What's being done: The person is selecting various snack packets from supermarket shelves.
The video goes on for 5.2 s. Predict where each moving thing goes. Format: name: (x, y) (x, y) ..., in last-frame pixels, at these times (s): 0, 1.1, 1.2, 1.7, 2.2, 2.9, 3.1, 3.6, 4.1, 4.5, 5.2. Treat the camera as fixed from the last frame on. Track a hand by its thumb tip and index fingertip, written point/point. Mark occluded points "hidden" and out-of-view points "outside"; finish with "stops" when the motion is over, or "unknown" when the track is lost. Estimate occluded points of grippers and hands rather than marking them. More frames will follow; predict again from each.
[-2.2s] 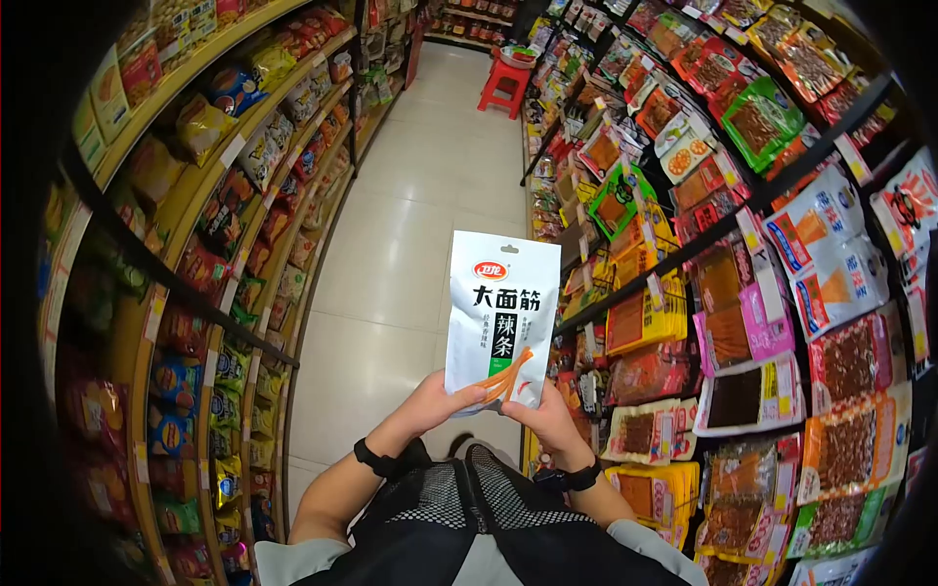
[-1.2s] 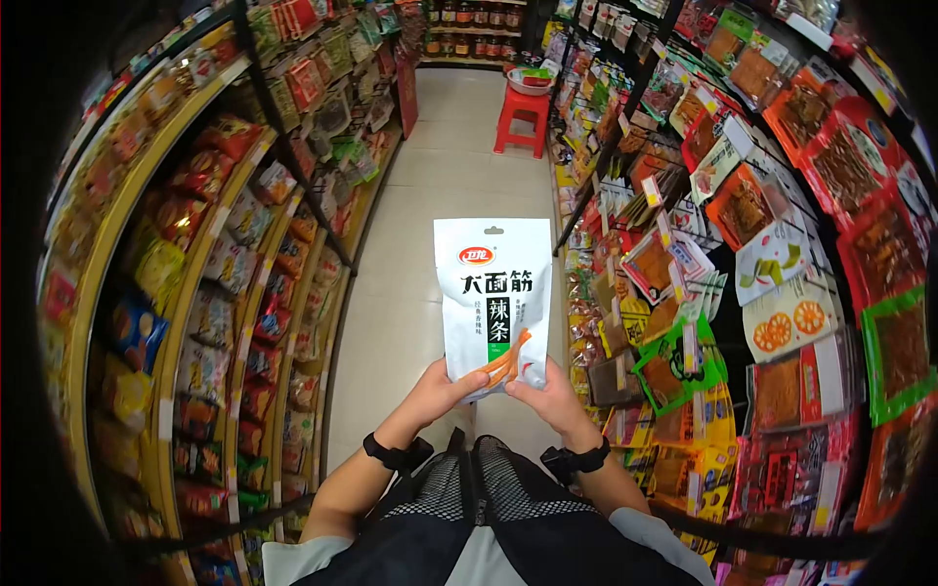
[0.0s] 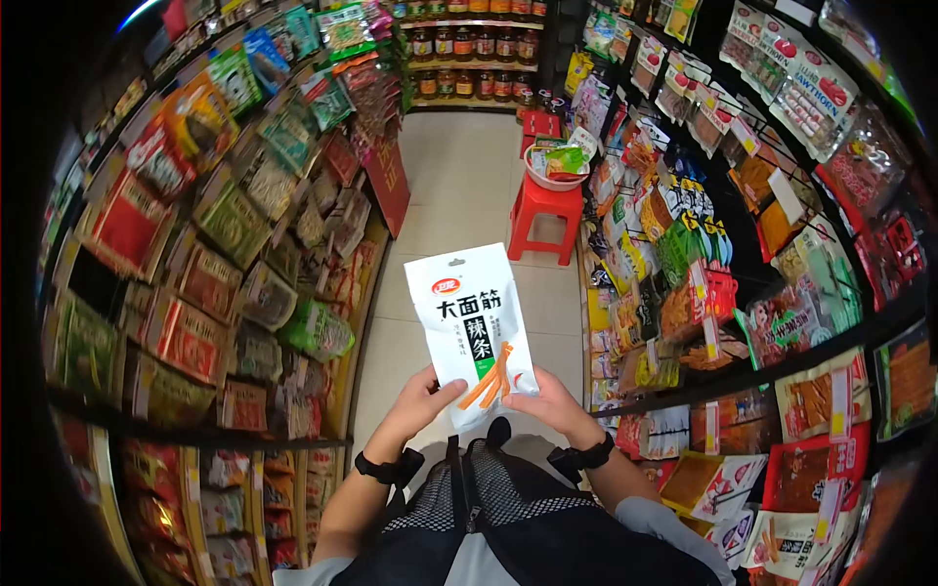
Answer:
white Weilong spicy strip packet: (475, 334) (477, 158) (480, 153) (524, 137) (562, 153) (562, 171) (559, 175) (566, 172) stops
red Nanbeite snack packet: hidden hidden hidden (575, 155) (575, 155) (576, 159) (576, 153) (577, 125) (582, 86) (577, 88) (574, 89)
left hand: (463, 384)/(468, 369) (464, 134)/(470, 137) (471, 130)/(476, 134) (520, 115)/(522, 119) (556, 125)/(555, 130) (555, 147)/(551, 147) (556, 152)/(553, 153) (557, 133)/(574, 128) (569, 98)/(574, 102) (565, 93)/(574, 100) (562, 91)/(568, 98)
right hand: (504, 397)/(498, 368) (482, 132)/(481, 137) (490, 129)/(488, 133) (534, 120)/(531, 121) (561, 144)/(560, 149) (562, 164)/(562, 170) (563, 159)/(563, 165) (570, 131)/(569, 135) (585, 84)/(587, 91) (559, 95)/(563, 101) (559, 92)/(576, 91)

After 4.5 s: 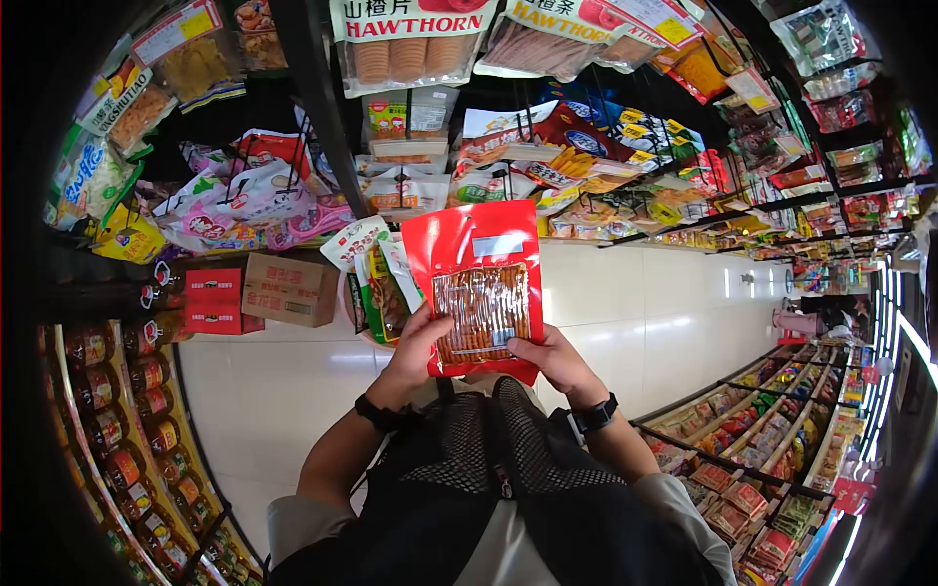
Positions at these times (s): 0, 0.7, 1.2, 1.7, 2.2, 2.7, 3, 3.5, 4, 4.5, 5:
red Nanbeite snack packet: (478, 293) (520, 304) (670, 359) (705, 399) (738, 387) (771, 326) (777, 321) (795, 295) (804, 232) (808, 213) (811, 214)
left hand: (449, 319)/(461, 294) (504, 338)/(511, 317) (637, 404)/(656, 372) (700, 410)/(703, 396) (748, 370)/(739, 367) (778, 308)/(770, 312) (785, 310)/(778, 311) (811, 283)/(811, 273) (825, 221)/(822, 213) (826, 207)/(826, 194) (829, 210)/(830, 196)
right hand: (513, 342)/(501, 326) (591, 354)/(621, 318) (675, 378)/(674, 357) (719, 422)/(717, 405) (753, 403)/(746, 381) (784, 334)/(774, 321) (787, 329)/(781, 321) (802, 305)/(800, 300) (813, 241)/(811, 235) (814, 220)/(813, 211) (818, 221)/(817, 213)

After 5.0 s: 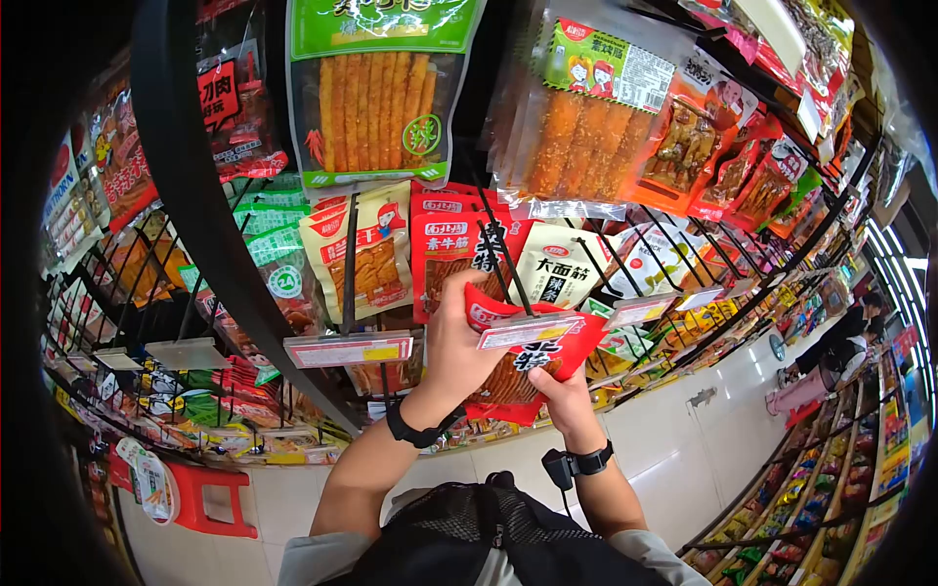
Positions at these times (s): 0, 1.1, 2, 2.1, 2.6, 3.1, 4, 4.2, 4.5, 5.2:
red Nanbeite snack packet: (520, 355) (509, 362) (488, 300) (486, 290) (471, 302) stops
clear and red Guwan snack packet: hidden hidden hidden hidden (731, 279) (731, 279) (731, 279) (732, 276) (723, 275) (765, 320)
left hand: (522, 323)/(482, 279) (513, 318)/(498, 290) (495, 264)/(498, 236) (496, 261)/(496, 226) (538, 391)/(543, 381) (677, 432)/(675, 431) (752, 308)/(742, 297) (745, 290)/(730, 277) (736, 286)/(728, 281) (788, 325)/(776, 309)
right hand: (533, 368)/(531, 345) (526, 369)/(519, 348) (506, 314)/(504, 294) (503, 310)/(504, 293) (598, 416)/(593, 410) (698, 461)/(692, 462) (768, 365)/(770, 350) (752, 308)/(757, 290) (748, 280)/(748, 271) (795, 327)/(788, 311)

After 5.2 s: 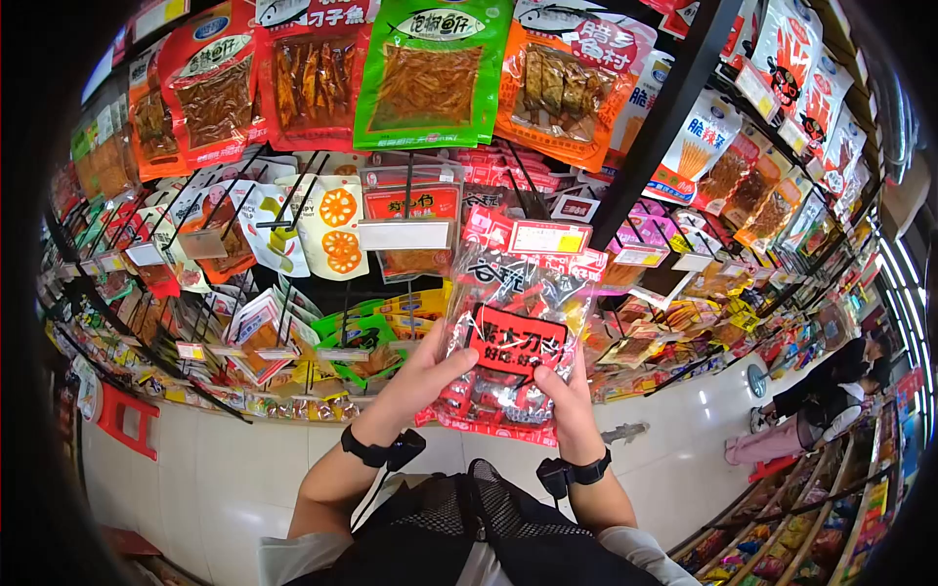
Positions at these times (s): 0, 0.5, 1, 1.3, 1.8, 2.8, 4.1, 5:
clear and red Guwan snack packet: (510, 337) (473, 409) (359, 473) (275, 489) (189, 510) (106, 454) (77, 381) (87, 384)
left hand: (475, 353)/(474, 313) (447, 449)/(434, 413) (349, 518)/(337, 489) (256, 528)/(249, 505) (178, 537)/(174, 524) (95, 453)/(97, 452) (62, 381)/(62, 382) (71, 390)/(72, 390)
right hand: (536, 367)/(552, 325) (499, 448)/(500, 406) (376, 495)/(362, 469) (276, 509)/(264, 489) (177, 515)/(173, 504) (94, 437)/(94, 438) (74, 380)/(76, 375) (78, 388)/(84, 387)

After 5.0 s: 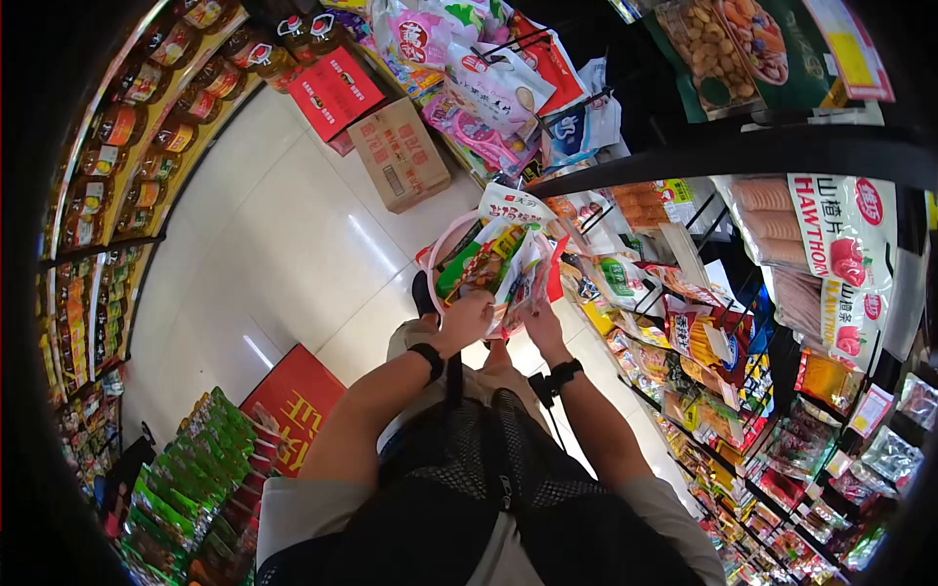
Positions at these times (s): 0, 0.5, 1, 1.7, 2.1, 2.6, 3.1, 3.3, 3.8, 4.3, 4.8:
green Youyou chicken feet packet: (459, 249) (457, 249) (469, 256) (567, 371) (606, 463) (636, 502) (632, 562) (608, 567) (627, 563) (631, 573) (662, 572)
left hand: (491, 308)/(491, 304) (449, 265)/(445, 261) (469, 280)/(457, 283) (526, 363)/(532, 337) (585, 483)/(592, 467) (623, 525)/(627, 514) (604, 573)/(625, 573) (611, 564)/(625, 556) (622, 569)/(622, 564) (630, 579)/(631, 572) (665, 573)/(661, 572)
right hand: (521, 310)/(532, 303) (488, 305)/(492, 301) (449, 321)/(474, 273) (564, 398)/(565, 373) (608, 491)/(614, 467) (626, 531)/(648, 523) (618, 575)/(626, 561) (597, 583)/(604, 569) (618, 581)/(624, 569) outside/(627, 578) (659, 580)/(660, 575)

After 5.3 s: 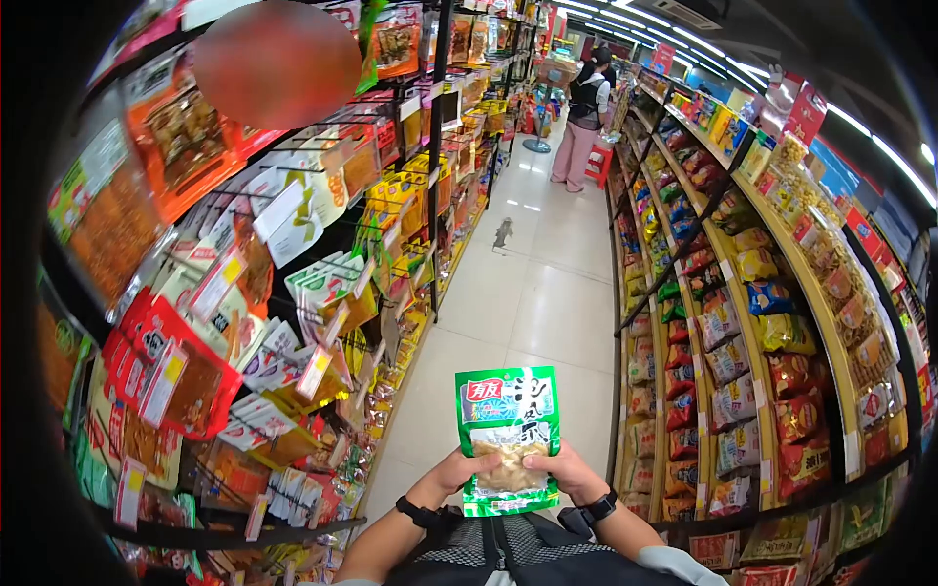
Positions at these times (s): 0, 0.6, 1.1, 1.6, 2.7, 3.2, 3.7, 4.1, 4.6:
green Youyou chicken feet packet: (509, 441) (559, 275) (592, 242) (579, 175) (576, 125) (563, 110) (552, 101) (550, 94) (537, 85)
left hand: (498, 459)/(508, 441) (551, 285)/(550, 288) (585, 247)/(587, 250) (575, 179)/(576, 183) (567, 121)/(570, 128) (555, 105)/(560, 111) (546, 98)/(549, 103) (545, 91)/(546, 96) (534, 84)/(534, 87)
right hand: (524, 461)/(515, 438) (573, 283)/(563, 278) (598, 247)/(595, 247) (588, 173)/(584, 179) (588, 125)/(580, 129) (574, 110)/(569, 114) (561, 99)/(556, 102) (557, 92)/(553, 94) (542, 83)/(539, 85)

